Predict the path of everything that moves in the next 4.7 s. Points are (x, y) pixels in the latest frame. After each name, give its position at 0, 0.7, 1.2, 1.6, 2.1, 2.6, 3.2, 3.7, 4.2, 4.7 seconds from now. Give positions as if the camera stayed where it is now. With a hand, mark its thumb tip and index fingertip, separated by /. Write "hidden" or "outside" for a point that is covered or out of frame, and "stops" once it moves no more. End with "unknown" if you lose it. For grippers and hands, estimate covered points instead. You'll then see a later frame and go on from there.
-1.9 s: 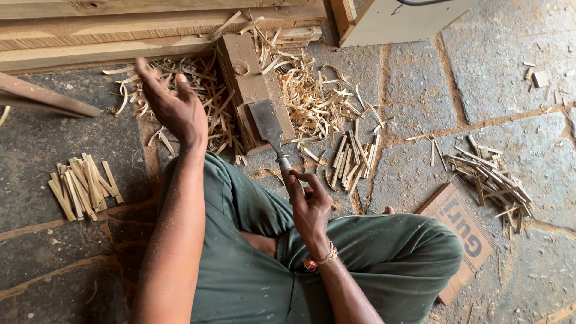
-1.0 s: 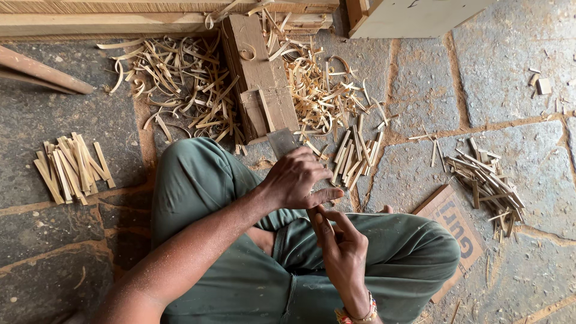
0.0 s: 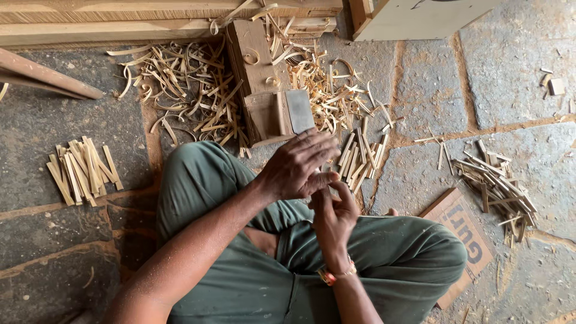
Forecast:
wide flat chisel with wooden handle: (311, 151) (316, 166) (310, 169) (297, 181) (290, 184) (283, 148) (308, 146) (302, 146) stops
thin pale wooden strip: (281, 112) (265, 113) (260, 114) (264, 112) (264, 112) (258, 110) (253, 107) (255, 108) stops
left hand: (334, 178)/(334, 150) (265, 121)/(260, 124) (256, 109)/(252, 111) (325, 184)/(314, 170) (312, 187)/(316, 160) (305, 128)/(303, 107) (253, 117)/(249, 123) (256, 116)/(250, 115) (259, 114)/(253, 117) (262, 118)/(259, 122)
right hand: (323, 184)/(321, 181) (326, 197)/(325, 189) (320, 201)/(319, 191) (316, 222)/(315, 209) (304, 218)/(301, 215) (298, 178)/(295, 172) (318, 173)/(315, 168) (313, 173)/(309, 167) stops

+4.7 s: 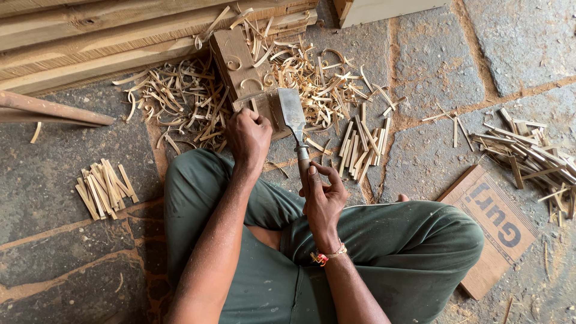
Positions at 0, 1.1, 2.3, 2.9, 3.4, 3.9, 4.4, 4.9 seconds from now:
wide flat chisel with wooden handle: (301, 144) (305, 148) (298, 187) (288, 147) (315, 160) (302, 184) (298, 181) (284, 145)
left hand: (260, 120)/(259, 125) (247, 96)/(245, 102) (328, 196)/(321, 180) (308, 150)/(319, 119) (333, 185)/(337, 156) (335, 192)/(316, 183) (321, 183)/(331, 151) (310, 118)/(304, 99)
right hand: (313, 169)/(311, 164) (318, 178)/(320, 169) (315, 224)/(315, 222) (299, 174)/(300, 177) (332, 200)/(331, 191) (321, 222)/(320, 209) (311, 213)/(312, 215) (295, 168)/(295, 166)

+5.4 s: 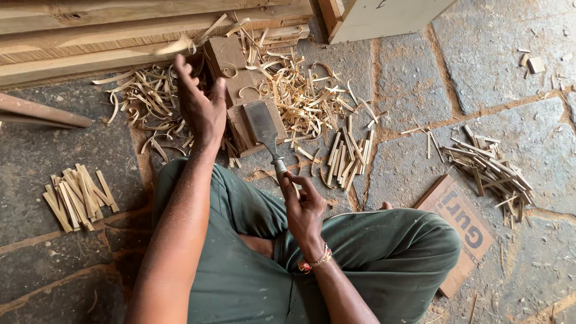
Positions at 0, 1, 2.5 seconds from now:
wide flat chisel with wooden handle: (275, 156) (282, 196) (290, 192)
left hand: (222, 77)/(186, 63) (316, 205)/(306, 185) (319, 200)/(316, 175)
right hand: (287, 180)/(287, 175) (302, 232)/(300, 219) (310, 228)/(307, 217)

